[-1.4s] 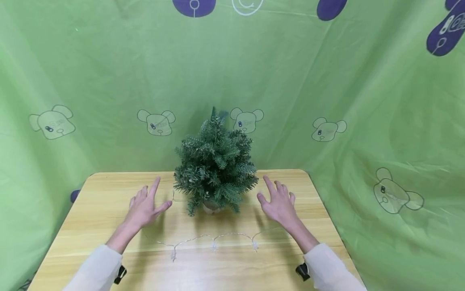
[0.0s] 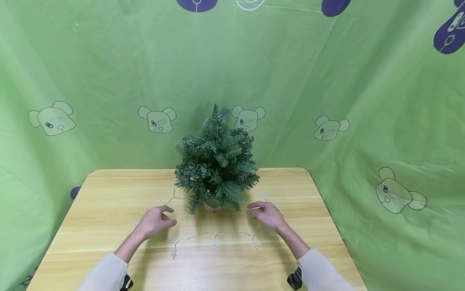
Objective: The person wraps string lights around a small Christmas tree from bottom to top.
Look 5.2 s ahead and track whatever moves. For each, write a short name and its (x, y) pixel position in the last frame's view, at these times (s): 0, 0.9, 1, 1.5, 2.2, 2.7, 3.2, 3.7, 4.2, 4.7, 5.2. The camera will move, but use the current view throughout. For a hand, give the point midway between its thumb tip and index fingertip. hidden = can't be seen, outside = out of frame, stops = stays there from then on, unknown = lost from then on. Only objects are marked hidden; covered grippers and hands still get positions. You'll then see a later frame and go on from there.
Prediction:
star string lights: (215, 236) (215, 236) (215, 236) (215, 235) (215, 239) (219, 237) (220, 231) (224, 227) (226, 225) (224, 223) (224, 221)
left hand: (187, 216) (191, 237) (191, 238) (190, 242) (188, 242) (193, 236) (197, 233) (198, 232) (189, 230) (176, 228) (167, 223)
right hand: (260, 208) (253, 223) (253, 224) (250, 228) (249, 234) (252, 230) (254, 228) (258, 224) (270, 220) (283, 218) (294, 219)

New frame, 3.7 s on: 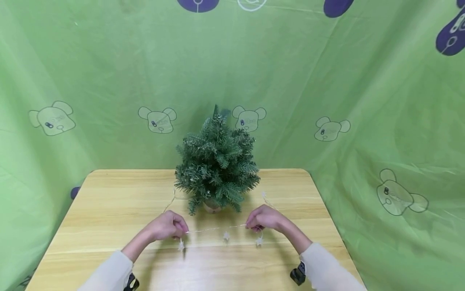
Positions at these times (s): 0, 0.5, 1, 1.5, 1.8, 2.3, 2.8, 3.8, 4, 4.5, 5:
star string lights: (224, 229) (226, 226) (225, 224) (224, 222) (226, 219) (229, 215) (230, 206) (234, 214) (235, 212) (239, 202) (248, 187)
left hand: (197, 233) (189, 231) (176, 229) (167, 224) (163, 216) (166, 206) (165, 182) (178, 188) (175, 190) (180, 183) (186, 176)
right hand: (258, 225) (271, 222) (284, 219) (295, 220) (297, 220) (301, 220) (298, 220) (302, 217) (307, 213) (313, 201) (320, 183)

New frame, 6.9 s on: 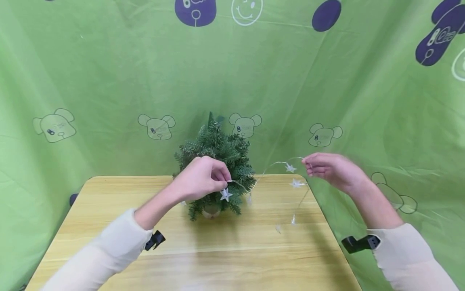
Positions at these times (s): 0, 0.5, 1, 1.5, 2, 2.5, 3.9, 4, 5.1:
star string lights: (260, 176) (261, 179) (262, 178) (264, 179) (264, 179) (267, 179) (271, 174) stops
left hand: (239, 184) (241, 189) (240, 189) (245, 189) (273, 179) (301, 164) (300, 157) (301, 153) (304, 148)

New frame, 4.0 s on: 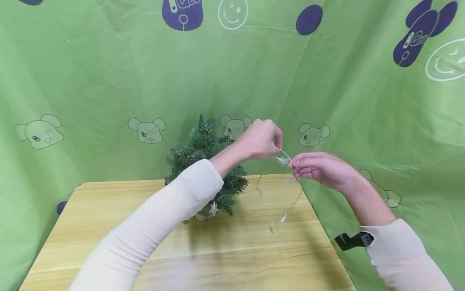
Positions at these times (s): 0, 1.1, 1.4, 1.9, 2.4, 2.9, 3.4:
star string lights: (262, 171) (263, 172) (265, 172) (264, 165) (268, 141) (260, 134) (250, 130)
left hand: (289, 153) (291, 148) (292, 148) (289, 135) (282, 129) (270, 127) (259, 123)
right hand: (302, 165) (306, 168) (307, 171) (309, 174) (310, 172) (305, 170) (300, 170)

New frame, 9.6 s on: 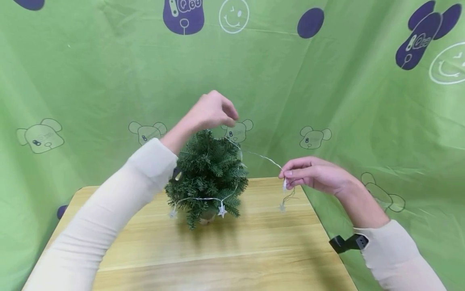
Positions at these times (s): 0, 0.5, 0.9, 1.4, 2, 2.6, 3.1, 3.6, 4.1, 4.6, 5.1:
star string lights: (231, 141) (238, 183) (238, 183) (238, 183) (237, 186) (232, 140) (225, 142) (209, 152) (209, 171) (208, 179) (212, 184)
left hand: (247, 123) (270, 156) (268, 143) (249, 117) (236, 105) (221, 104) (196, 117) (181, 134) (177, 162) (178, 169) (185, 178)
right hand: (294, 177) (295, 176) (297, 175) (296, 178) (294, 183) (290, 183) (285, 178) (285, 176) (284, 184) (279, 191) (284, 191)

